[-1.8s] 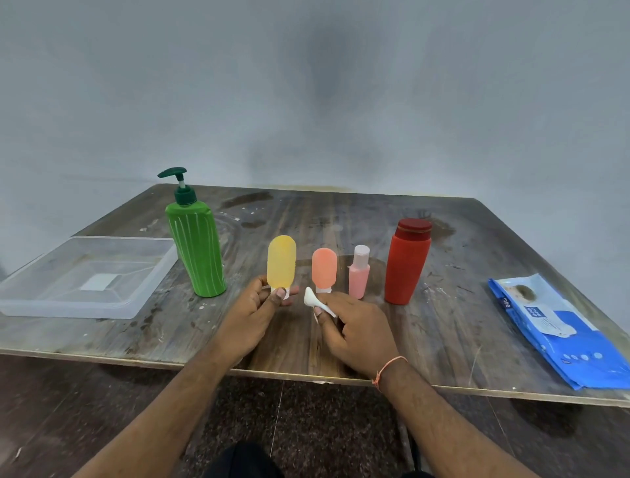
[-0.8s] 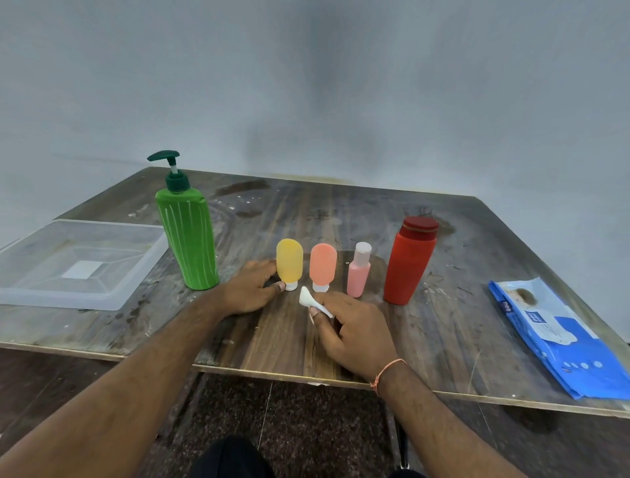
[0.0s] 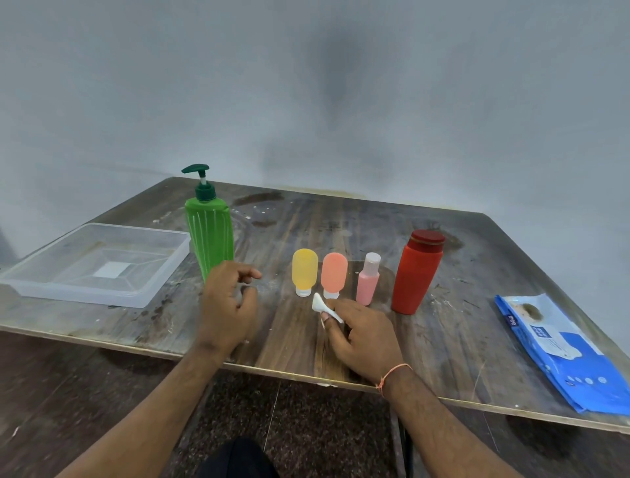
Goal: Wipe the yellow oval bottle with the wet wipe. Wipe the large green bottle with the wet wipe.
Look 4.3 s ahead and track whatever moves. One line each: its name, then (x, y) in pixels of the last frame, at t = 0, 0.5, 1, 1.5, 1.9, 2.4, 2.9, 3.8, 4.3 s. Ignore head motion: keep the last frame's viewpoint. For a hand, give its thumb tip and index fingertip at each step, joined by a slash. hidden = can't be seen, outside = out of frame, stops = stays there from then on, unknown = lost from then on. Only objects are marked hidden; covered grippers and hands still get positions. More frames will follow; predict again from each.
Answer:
large green pump bottle: (211, 235) (212, 239) (229, 245) (231, 247) (234, 254) (242, 263) (283, 273) (281, 273) (290, 274)
folded white wet wipe: (323, 306) (323, 307) (322, 307) (321, 307) (321, 307) (321, 307) (323, 309) (309, 323) (303, 326)
left hand: (249, 288)/(257, 274) (182, 250)/(210, 246) (198, 243)/(237, 245) (200, 243)/(246, 246) (193, 244)/(250, 247) (207, 254)/(270, 260) (251, 256)/(312, 270) (250, 255)/(311, 273) (264, 259)/(315, 283)
right hand: (328, 315)/(320, 298) (329, 315)/(319, 301) (328, 315)/(320, 303) (328, 315)/(319, 302) (327, 315)/(318, 302) (327, 316)/(318, 302) (328, 317)/(322, 300) (323, 326)/(315, 315) (318, 326)/(308, 314)

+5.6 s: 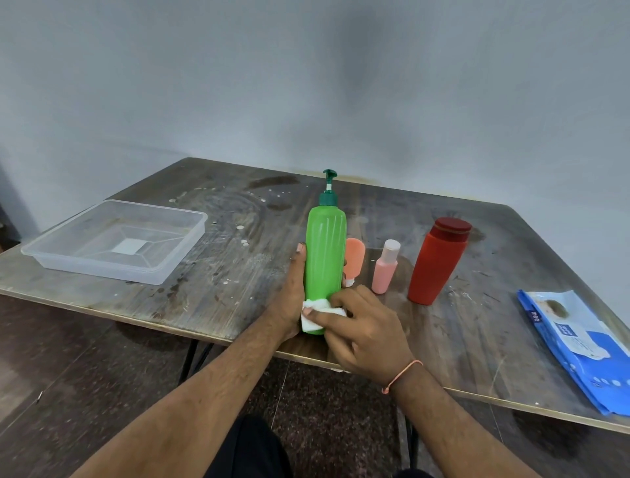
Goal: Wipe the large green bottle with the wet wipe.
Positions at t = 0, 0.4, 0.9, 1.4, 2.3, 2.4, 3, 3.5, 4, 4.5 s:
large green pump bottle: (325, 262) (319, 263) (315, 264) (307, 261) (310, 263) (312, 264) (315, 263) stops
folded white wet wipe: (317, 314) (325, 286) (329, 283) (327, 287) (324, 296) (326, 291) (303, 299) (303, 281) (301, 254) (299, 246)
left hand: (302, 244)/(342, 264) (296, 244)/(341, 265) (291, 242)/(339, 260) (286, 240)/(335, 252) (287, 243)/(334, 257) (289, 244)/(335, 258) (288, 246)/(333, 260) (289, 250)/(332, 262) (291, 247)/(332, 254) (295, 247)/(332, 255)
right hand: (329, 314)/(311, 300) (343, 303)/(327, 274) (349, 297)/(335, 270) (347, 298)/(334, 276) (333, 305)/(331, 280) (335, 299)/(332, 278) (309, 302)/(309, 299) (310, 289)/(306, 278) (314, 258)/(309, 248) (311, 250)/(307, 241)

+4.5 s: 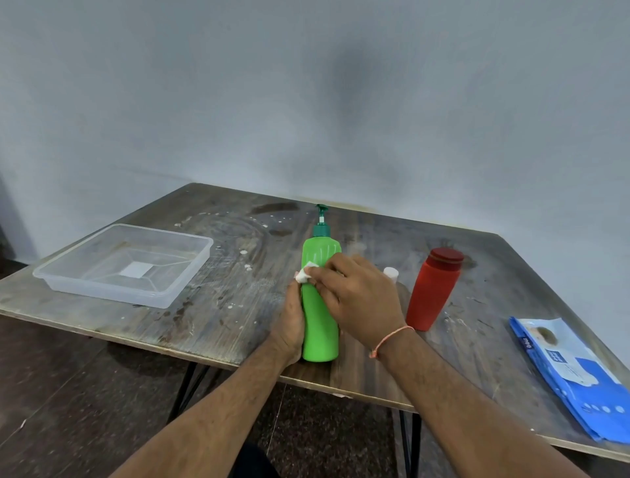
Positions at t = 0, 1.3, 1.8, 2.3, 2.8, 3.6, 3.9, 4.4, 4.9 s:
folded white wet wipe: (305, 273) (315, 279) (324, 280) (331, 241) (328, 278) (325, 296) (328, 328) (323, 322) (315, 303)
left hand: (299, 274)/(334, 282) (297, 272)/(340, 285) (297, 273)/(339, 284) (302, 271)/(344, 298) (299, 271)/(345, 290) (288, 271)/(334, 278) (291, 267)/(336, 281) (296, 267)/(340, 282) (302, 271)/(343, 286)
right hand: (317, 277)/(312, 269) (326, 282)/(323, 271) (335, 288)/(334, 278) (338, 245)/(339, 236) (335, 283)/(334, 274) (331, 301)/(328, 290) (333, 333)/(329, 321) (330, 327)/(327, 317) (325, 306)/(322, 301)

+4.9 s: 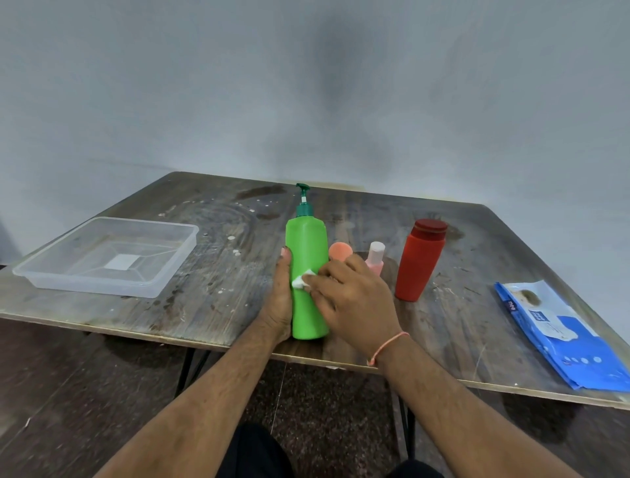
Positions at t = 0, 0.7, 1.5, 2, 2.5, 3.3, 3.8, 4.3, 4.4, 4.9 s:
large green pump bottle: (307, 271) (308, 272) (297, 265) (301, 265) (309, 269) (283, 265) (275, 264) stops
folded white wet wipe: (302, 281) (303, 288) (324, 321) (327, 319) (331, 318) (323, 314) (317, 302) (293, 321) (297, 314) (293, 319)
left hand: (288, 250)/(331, 262) (290, 249)/(330, 263) (278, 252)/(317, 256) (305, 263)/(311, 254) (325, 279)/(307, 259) (289, 262)/(302, 263) (246, 255)/(295, 261) (244, 256)/(296, 264) (245, 255)/(295, 263) (254, 252)/(300, 265)
right hand: (312, 283)/(310, 278) (314, 291)/(310, 282) (329, 323)/(323, 315) (330, 320)/(325, 310) (332, 318)/(327, 308) (320, 308)/(318, 302) (316, 302)/(313, 293) (304, 323)/(298, 315) (308, 315)/(302, 306) (300, 323)/(296, 320)

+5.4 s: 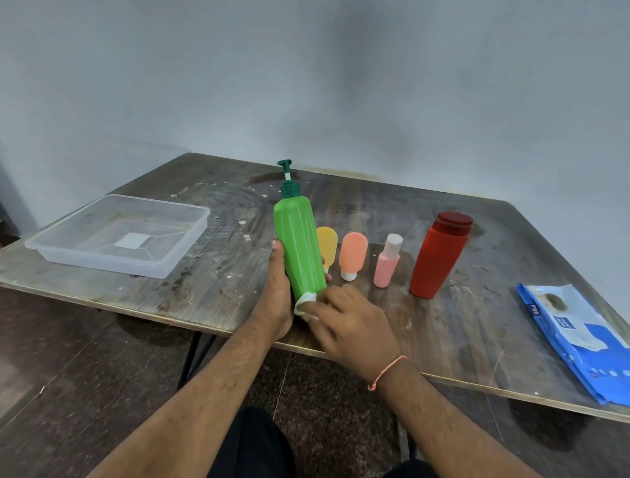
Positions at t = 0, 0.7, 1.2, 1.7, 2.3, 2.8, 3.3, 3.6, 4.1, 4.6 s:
large green pump bottle: (299, 248) (305, 249) (305, 252) (301, 255) (299, 257) (298, 257) (305, 260) (319, 262) stops
folded white wet wipe: (304, 304) (301, 308) (313, 274) (315, 274) (318, 275) (320, 282) (320, 280) (339, 263) (331, 265) (317, 264)
left hand: (276, 241)/(325, 264) (283, 243)/(328, 267) (279, 244)/(323, 257) (273, 242)/(321, 254) (275, 242)/(319, 251) (271, 243)/(317, 250) (278, 245)/(326, 257) (296, 253)/(332, 259) (301, 248)/(332, 261) (293, 256)/(331, 265)
right hand: (311, 311)/(305, 305) (312, 313)/(302, 308) (326, 285)/(317, 269) (327, 283)/(320, 268) (333, 282)/(325, 268) (334, 285)/(325, 275) (331, 287)/(325, 272) (350, 271)/(347, 252) (345, 279)/(337, 259) (332, 272)/(319, 257)

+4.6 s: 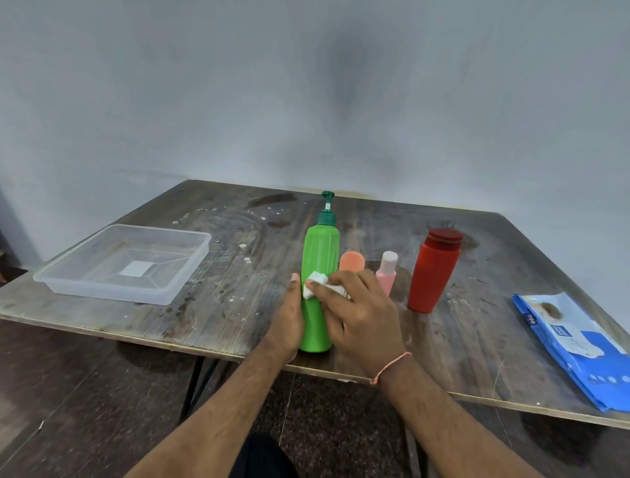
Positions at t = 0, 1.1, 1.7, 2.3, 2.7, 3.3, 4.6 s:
folded white wet wipe: (316, 285) (311, 272) (316, 279) (316, 297) (325, 234) (330, 248) (319, 240)
left hand: (293, 278)/(331, 284) (298, 275)/(327, 281) (300, 270)/(331, 281) (288, 271)/(331, 278) stops
right hand: (331, 292)/(318, 278) (326, 281)/(311, 269) (333, 288)/(316, 277) (333, 303)/(315, 292) (338, 244)/(326, 229) (344, 257)/(331, 246) (332, 249)/(322, 238)

